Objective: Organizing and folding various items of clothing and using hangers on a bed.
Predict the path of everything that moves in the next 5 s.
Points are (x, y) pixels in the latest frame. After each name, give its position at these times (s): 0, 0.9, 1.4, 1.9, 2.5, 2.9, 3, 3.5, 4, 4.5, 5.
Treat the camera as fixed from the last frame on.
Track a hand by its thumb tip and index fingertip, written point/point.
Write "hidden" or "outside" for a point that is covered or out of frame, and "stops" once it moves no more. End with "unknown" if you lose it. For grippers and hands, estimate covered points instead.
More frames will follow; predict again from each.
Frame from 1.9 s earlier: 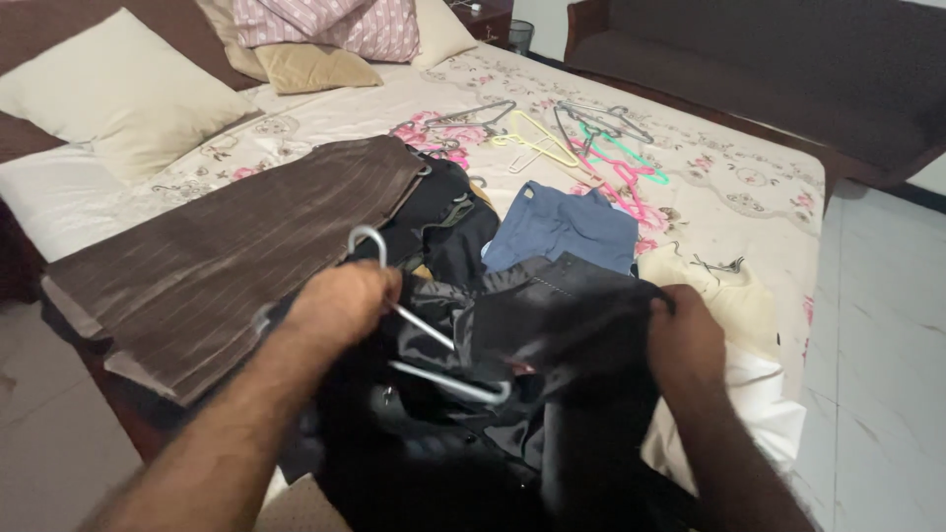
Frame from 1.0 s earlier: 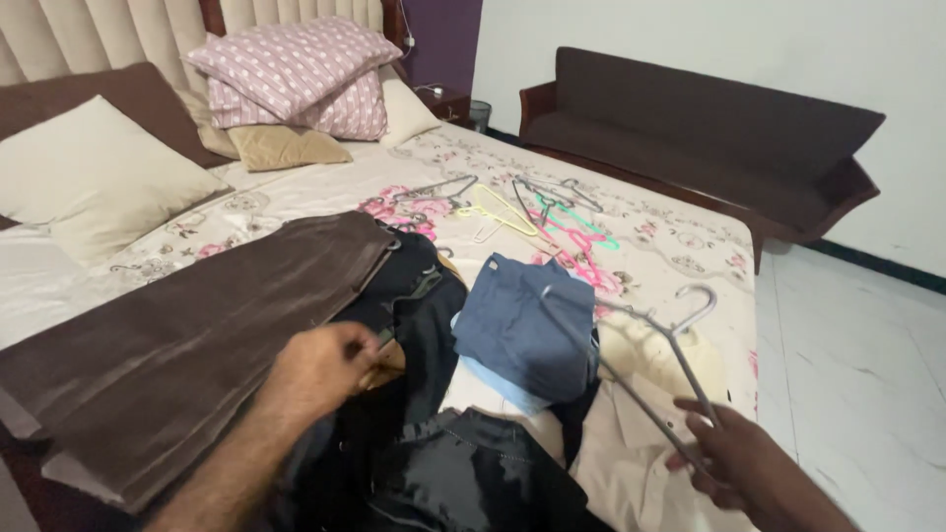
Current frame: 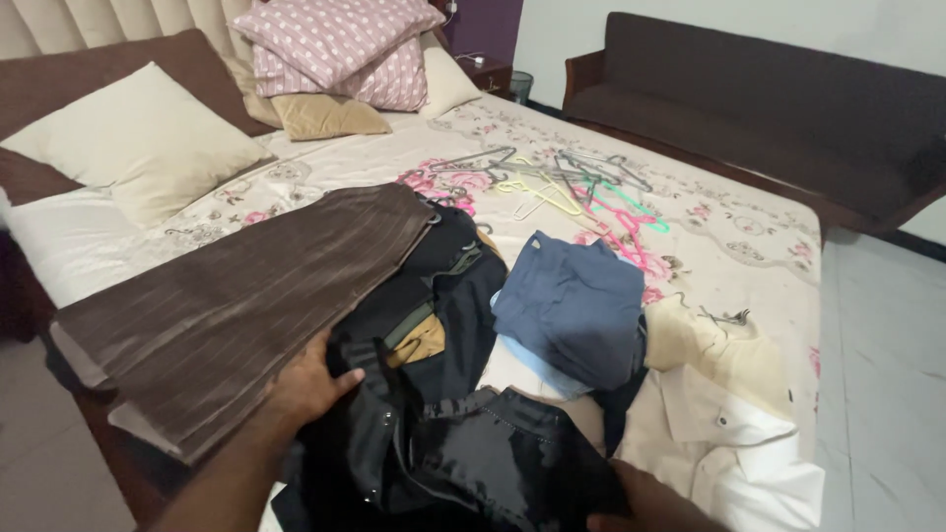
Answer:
black striped buttoned vest: (451, 465) outside (455, 495) (440, 486) (528, 484) (536, 496) (536, 505) outside outside outside outside
left hand: (357, 374)/(323, 332) (391, 468)/(433, 444) (325, 292)/(322, 238) (281, 377)/(231, 374) (292, 398)/(283, 400) (334, 399)/(321, 399) (337, 396)/(316, 384) (231, 509)/(211, 510) (367, 439)/(331, 417) (320, 450)/(332, 421) (363, 380)/(362, 365)
right hand: (594, 505)/(599, 467) (597, 464)/(586, 443) (615, 478)/(622, 447) unknown

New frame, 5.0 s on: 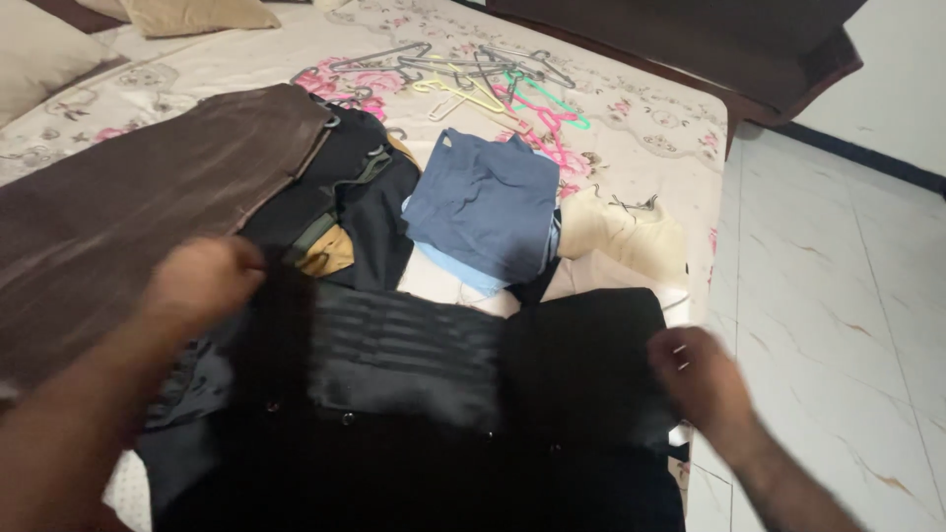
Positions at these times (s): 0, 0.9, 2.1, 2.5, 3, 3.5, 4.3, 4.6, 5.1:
black striped buttoned vest: (429, 421) (419, 396) (445, 429) (454, 427) (463, 440) (472, 450) (429, 436) (408, 437) (409, 433)
left hand: (259, 282)/(257, 268) (549, 419)/(554, 399) (528, 359)/(526, 356) (536, 357)/(532, 348) (538, 356)/(544, 344) (532, 361)/(537, 343) (470, 365)/(475, 350) (466, 370)/(471, 353) (463, 374)/(467, 357)
right hand: (649, 362)/(653, 346) (554, 459)/(556, 448) (539, 375)/(552, 364) (540, 361)/(554, 361) (547, 370)/(558, 339) (548, 373)/(546, 356) (543, 379)/(545, 357) (469, 437)/(467, 420) (487, 454)/(493, 451)

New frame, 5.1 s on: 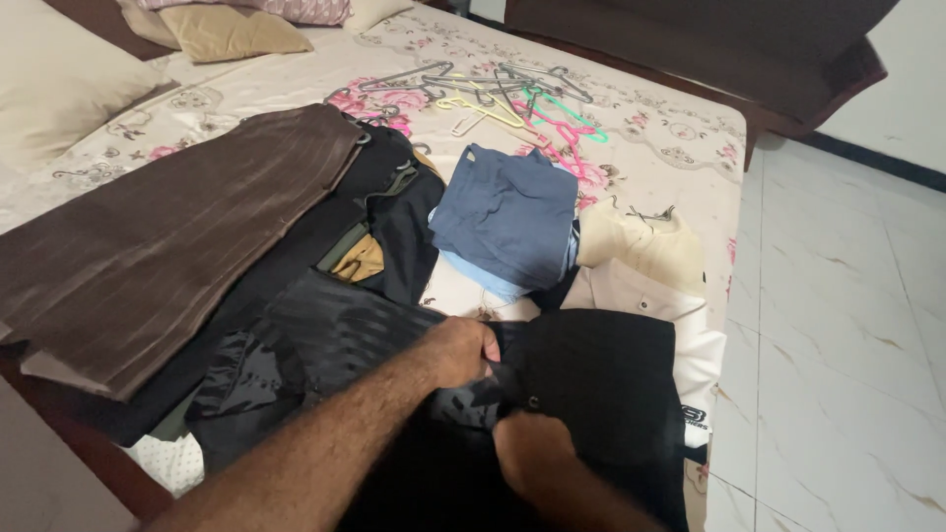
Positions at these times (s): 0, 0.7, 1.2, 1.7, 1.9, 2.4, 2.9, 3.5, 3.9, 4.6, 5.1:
black striped buttoned vest: (436, 433) (448, 424) (448, 421) (449, 422) (450, 423) (451, 425) (448, 426) (436, 421) (434, 406) (474, 390) (476, 392)
left hand: (487, 377)/(491, 362) (491, 374)/(489, 356) (494, 365)/(493, 356) (498, 377)/(496, 362) (502, 387)/(499, 367) (503, 385)/(498, 371) (450, 386)/(466, 361) (437, 352)/(441, 338) (417, 350)/(436, 341) (418, 347)/(427, 339) (435, 352)/(443, 342)
right hand: (510, 456)/(516, 453) (508, 423)/(504, 392) (503, 381)/(508, 374) (504, 374)/(513, 373) (507, 381)/(521, 364) (511, 384)/(518, 373) (521, 371)/(529, 361) (487, 415)/(471, 389) (452, 460)/(449, 421) (404, 421)/(393, 404) (406, 443)/(397, 424)

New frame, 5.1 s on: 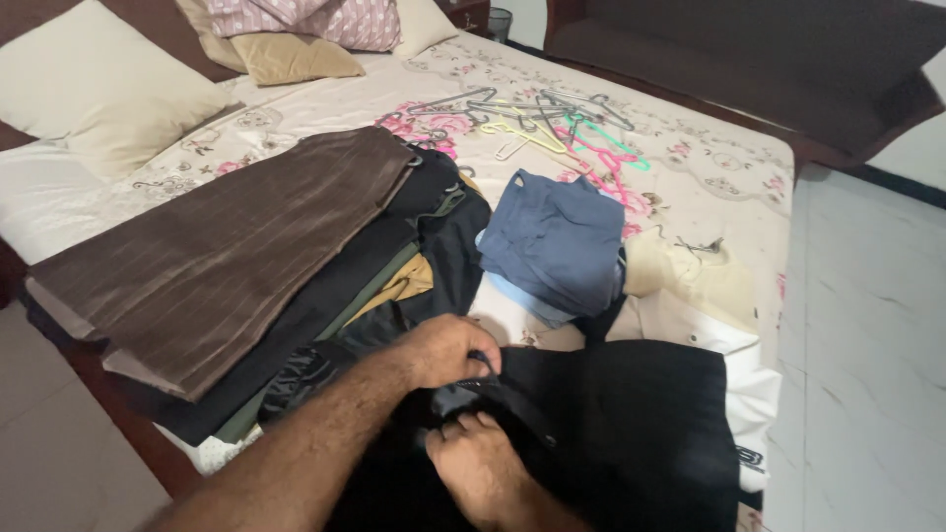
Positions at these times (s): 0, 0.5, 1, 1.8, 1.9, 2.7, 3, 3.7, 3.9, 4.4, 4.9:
black striped buttoned vest: (525, 421) (469, 444) (481, 454) (515, 432) (535, 431) (495, 442) (480, 441) (487, 438) stops
left hand: (486, 377)/(494, 367) (500, 382)/(507, 373) (492, 382)/(498, 382) (469, 377)/(493, 366) (461, 380)/(487, 368) (449, 363)/(456, 356) (486, 364)/(486, 353) (484, 379)/(487, 369) (490, 376)/(493, 363) (493, 380)/(498, 366) (494, 377)/(497, 352)
right hand: (452, 469)/(443, 448) (505, 474)/(485, 455) (490, 427)/(494, 412) (424, 510)/(417, 488) (439, 483)/(438, 462) (506, 386)/(507, 371) (480, 388)/(486, 376) (494, 380)/(496, 379) (500, 383)/(499, 381) (499, 377)/(519, 361) (509, 375)/(523, 365)

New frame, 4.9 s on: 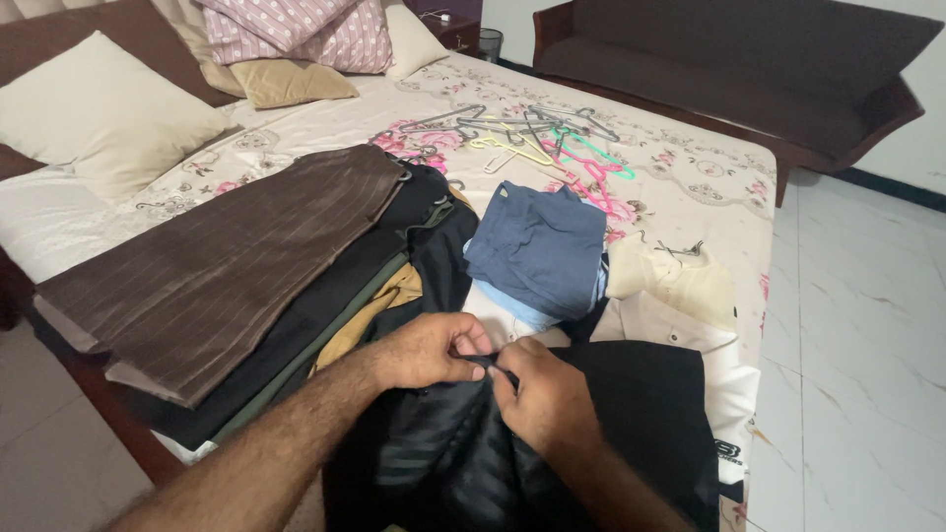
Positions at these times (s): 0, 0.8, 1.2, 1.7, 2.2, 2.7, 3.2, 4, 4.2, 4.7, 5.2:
black striped buttoned vest: (473, 436) (487, 433) (466, 436) (479, 439) (482, 429) (483, 442) (470, 449) (473, 471) (475, 483) (470, 463) (483, 426)
left hand: (478, 378)/(481, 354) (417, 337)/(426, 328) (300, 317)/(292, 321) (309, 379)/(303, 378) (271, 351)/(258, 357) (274, 446)/(266, 430) (252, 415)/(233, 437) (234, 466)/(218, 479) (221, 448)/(199, 448) (301, 320)/(279, 301) (323, 307)/(314, 302)
right hand: (491, 374)/(504, 364) (512, 378)/(508, 360) (589, 403)/(587, 376) (670, 465)/(707, 450) (732, 459)/(759, 453) outside/(722, 497) outside outside outside/(744, 512) (690, 396)/(704, 363) (695, 360)/(708, 361)

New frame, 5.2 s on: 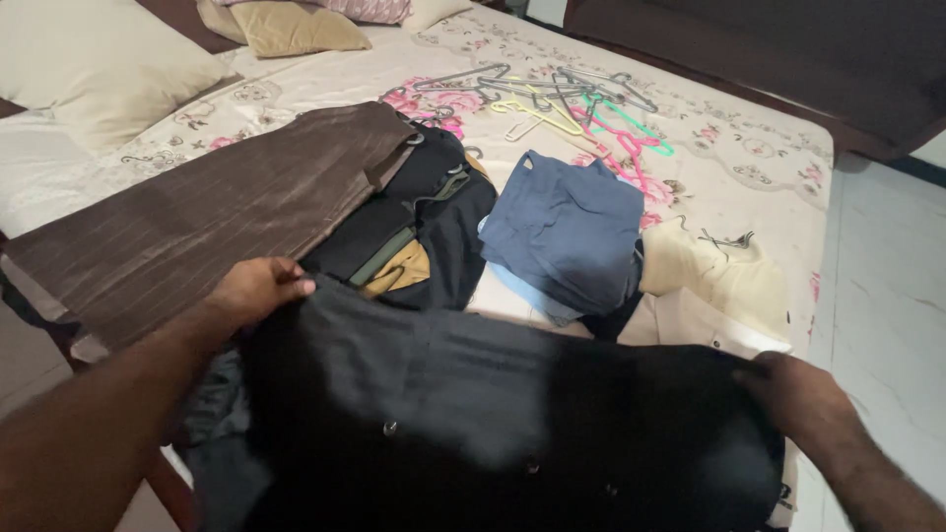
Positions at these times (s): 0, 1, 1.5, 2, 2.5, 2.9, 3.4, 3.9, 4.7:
black striped buttoned vest: (488, 436) (472, 453) (463, 446) (458, 467) (493, 461) (489, 446) stops
left hand: (315, 290)/(306, 283) (255, 430)/(248, 432) (217, 456)/(196, 446) (188, 455)/(192, 415) (221, 351)/(233, 335) (283, 354)/(258, 328) (293, 358)/(276, 339) (273, 359)/(252, 346) (280, 371)/(220, 349)

